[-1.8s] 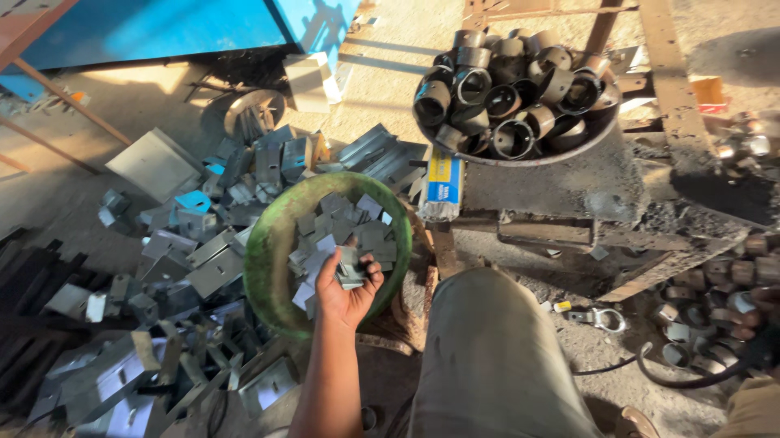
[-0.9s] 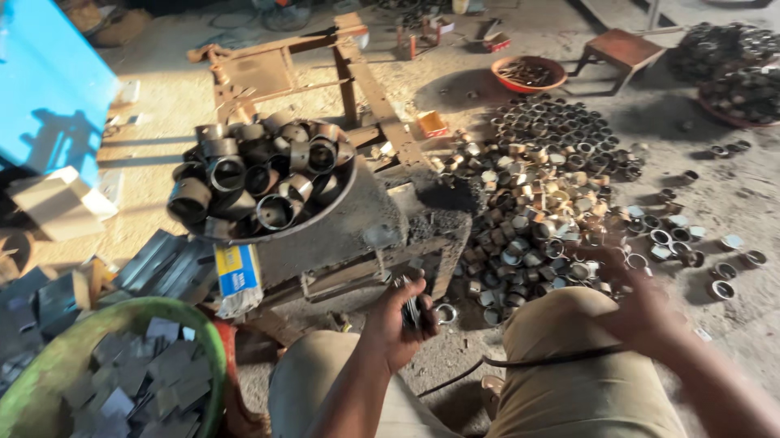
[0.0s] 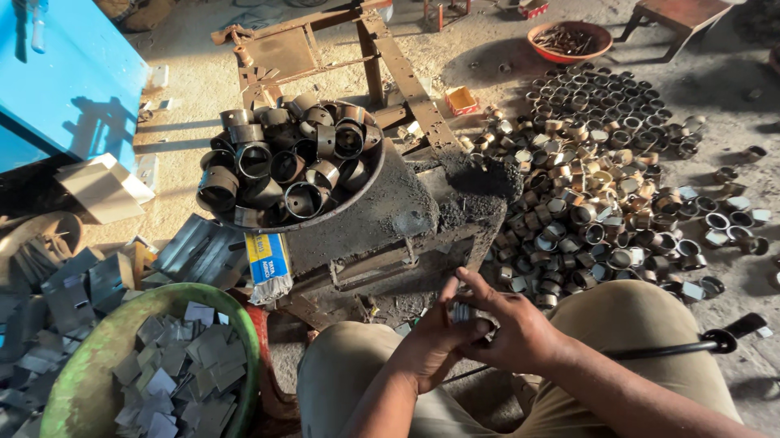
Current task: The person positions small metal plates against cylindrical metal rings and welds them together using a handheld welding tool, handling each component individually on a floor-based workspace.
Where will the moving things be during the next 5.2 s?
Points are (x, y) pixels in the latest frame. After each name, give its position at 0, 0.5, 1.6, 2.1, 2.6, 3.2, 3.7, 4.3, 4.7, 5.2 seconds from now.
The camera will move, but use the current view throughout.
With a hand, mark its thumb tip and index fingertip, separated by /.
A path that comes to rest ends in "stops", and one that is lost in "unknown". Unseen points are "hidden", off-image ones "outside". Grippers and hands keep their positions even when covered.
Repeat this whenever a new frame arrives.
stack of small square metal plates: (461, 313) (393, 256) (366, 237) stops
black welding electrode holder: (739, 330) (739, 330) hidden hidden hidden hidden (609, 213) (547, 234) (550, 230) (550, 228)
cylindrical metal ring: hidden hidden hidden hidden (261, 106) (312, 134) (391, 225) (409, 237) (404, 227) (404, 224)
left hand: (478, 323)/(463, 281) (406, 274)/(397, 247) (289, 164)/(278, 161) (275, 141)/(261, 133) (269, 140)/(265, 135) (338, 177)/(328, 150) (383, 231)/(376, 214) (405, 247)/(384, 223) (411, 239)/(401, 205) (410, 237)/(398, 205)
right hand: (462, 352)/(460, 267) (485, 321)/(500, 227) (529, 300)/(543, 230) (600, 278)/(620, 242) unknown

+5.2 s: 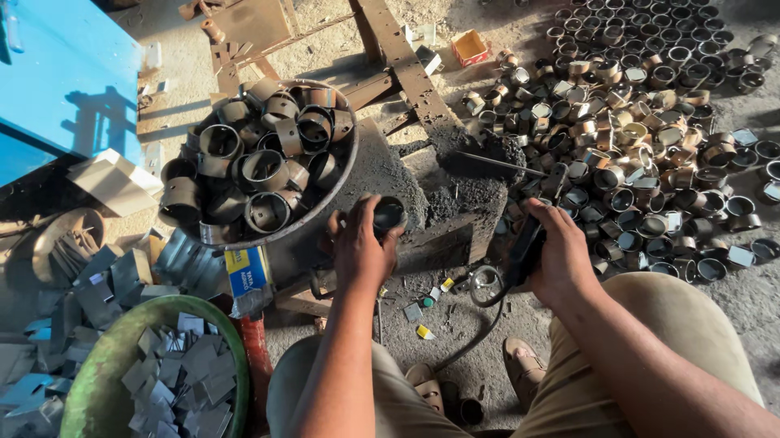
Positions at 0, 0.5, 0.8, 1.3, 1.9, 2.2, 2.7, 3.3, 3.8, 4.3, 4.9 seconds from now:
black welding electrode holder: (535, 227) (536, 229) (536, 230) (505, 233) (480, 241) (472, 245) (472, 251) (467, 253) (464, 250) (468, 257) (433, 279)
small square metal plate: hidden (342, 239) (338, 237) (385, 211) (384, 212) (384, 210) (383, 210) (384, 210) hidden hidden (381, 213)
left hand: (395, 230)/(377, 197) (347, 258)/(329, 229) (342, 252)/(323, 227) (390, 227)/(365, 211) (394, 227)/(367, 208) (390, 229)/(370, 209) (389, 229)/(377, 219) (390, 229)/(378, 220) (388, 229)/(379, 218) (391, 231)/(378, 222) (338, 230)/(334, 206)
right hand: (536, 204)/(530, 207) (537, 202)/(527, 206) (537, 203)/(527, 206) (487, 234)/(502, 218) (454, 268)/(477, 219) (450, 276)/(479, 217) (448, 280)/(474, 223) (445, 282)/(469, 225) (443, 280)/(465, 227) (442, 278)/(468, 223) (413, 311)/(428, 247)

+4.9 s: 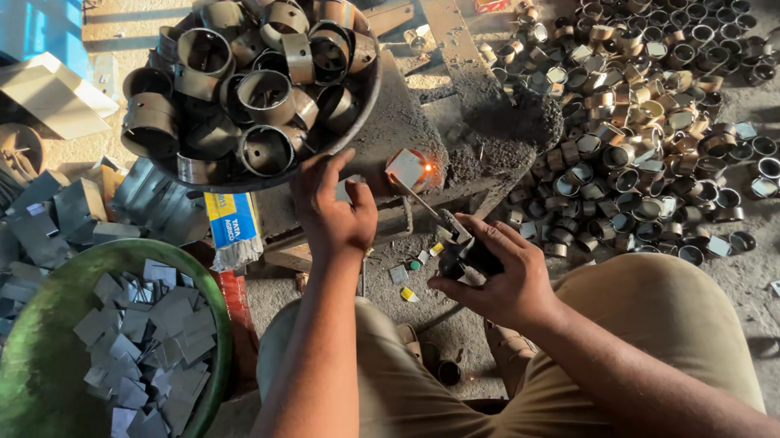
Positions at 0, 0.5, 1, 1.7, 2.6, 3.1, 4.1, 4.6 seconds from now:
black welding electrode holder: (463, 249) (450, 250) (488, 229) (631, 194) (666, 195) (622, 192) (602, 195) (560, 206)
cylindrical metal ring: hidden hidden hidden hidden (324, 115) (413, 174) (418, 168) (418, 168)
small square metal plate: hidden hidden hidden hidden hidden hidden (355, 190) (418, 167)
left hand: (351, 182)/(349, 152) (329, 179)/(326, 151) (374, 190)/(363, 139) (427, 184)/(430, 123) (316, 131)/(302, 122) (396, 174)/(389, 161) (351, 209)/(338, 176) (417, 188)/(393, 168)
right hand: (436, 284)/(462, 213) (421, 282)/(447, 213) (457, 258)/(479, 203) (618, 186)/(635, 153) (675, 176)/(683, 163) (613, 177)/(626, 163) (585, 185)/(599, 175) (535, 212)/(552, 191)

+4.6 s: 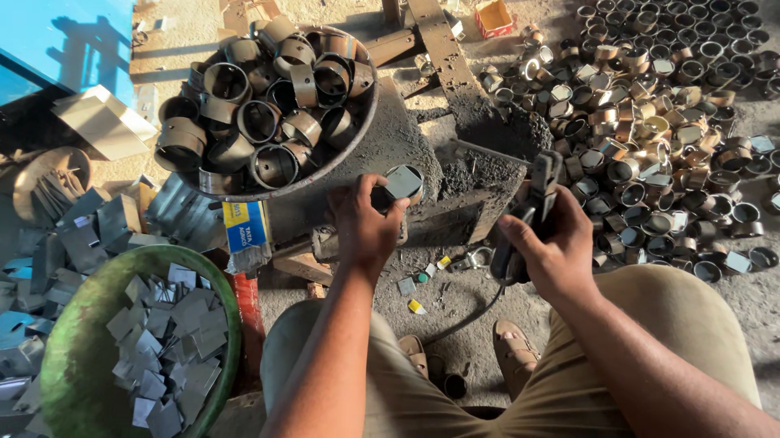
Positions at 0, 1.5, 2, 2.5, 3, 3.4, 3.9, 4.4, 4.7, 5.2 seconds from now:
black welding electrode holder: (529, 217) (488, 226) (488, 227) (485, 225) (490, 221) (475, 242) (447, 249) (440, 243) (497, 223) (560, 208)
left hand: (405, 202)/(383, 184) (405, 201)/(394, 188) (404, 199)/(393, 187) (407, 200)/(392, 190) (404, 202)/(391, 188) (365, 203)/(361, 172) (342, 198)/(332, 170) (335, 196)/(323, 167) (389, 198)/(383, 156) (419, 203)/(413, 142)
right hand: (504, 222)/(524, 203) (459, 254)/(486, 205) (458, 255)/(487, 205) (457, 254)/(487, 206) (465, 247)/(485, 202) (443, 271)/(466, 217) (420, 277)/(439, 220) (419, 274)/(438, 222) (467, 243)/(492, 198) (528, 220)/(556, 181)

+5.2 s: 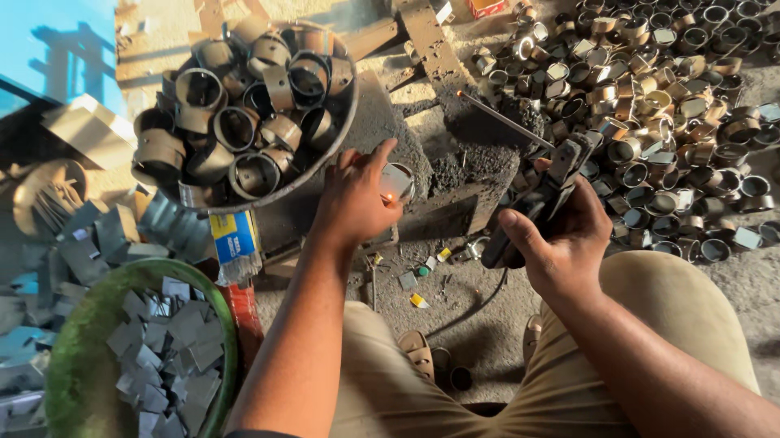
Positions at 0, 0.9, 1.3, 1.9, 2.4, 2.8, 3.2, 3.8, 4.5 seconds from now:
black welding electrode holder: (541, 201) (643, 185) (611, 186) (571, 193) (557, 196) (551, 196) (523, 204) (494, 209) (482, 211)
cylindrical metal ring: hidden (301, 101) (297, 87) (388, 167) stops
small square metal plate: hidden hidden hidden hidden (342, 203) (342, 198) (388, 163) stops
left hand: (402, 200)/(392, 137) (324, 93)/(304, 86) (310, 116)/(284, 105) (372, 197)/(362, 177) (338, 221)/(321, 187) (342, 213)/(318, 181) (395, 181)/(365, 162) (403, 183)/(367, 161) (399, 183)/(387, 175)
right hand: (508, 215)/(537, 172) (627, 178)/(646, 154) (593, 180)/(612, 149) (549, 194)/(572, 161) (536, 196)/(554, 170) (530, 198)/(546, 174) (501, 207)/(519, 185) (471, 224)/(490, 190) (454, 234)/(479, 187)

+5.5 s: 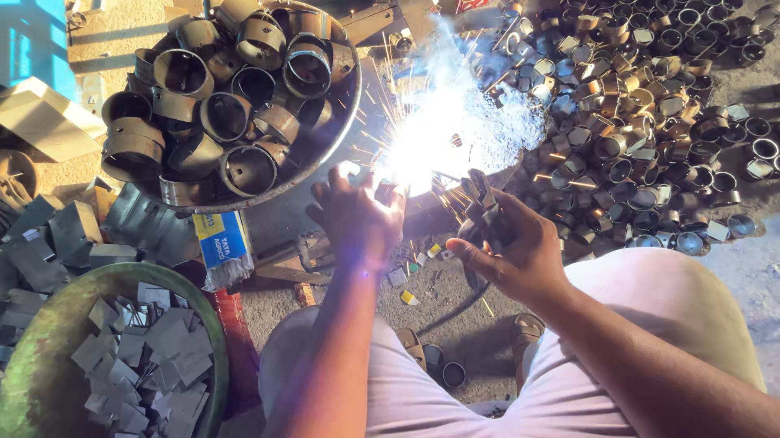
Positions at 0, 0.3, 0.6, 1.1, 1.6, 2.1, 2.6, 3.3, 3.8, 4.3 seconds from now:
black welding electrode holder: (484, 219) (494, 211) (472, 231) (448, 240) (438, 237) (478, 217) (508, 203) (433, 247) stops
left hand: (404, 189)/(377, 180) (402, 190)/(381, 171) (368, 200)/(357, 157) (341, 202)/(331, 160) (335, 199)/(324, 161) (371, 195)/(357, 144) (381, 205)/(368, 183) (458, 280)/(453, 259) (455, 279)/(451, 261) (454, 281)/(446, 258)
right hand: (453, 245)/(475, 197) (461, 237)/(478, 194) (438, 264)/(461, 200) (416, 274)/(436, 205) (408, 267)/(425, 211) (445, 246)/(460, 193) (473, 225)/(492, 188) (424, 276)/(419, 212) (422, 274)/(418, 210) (417, 274)/(414, 214)

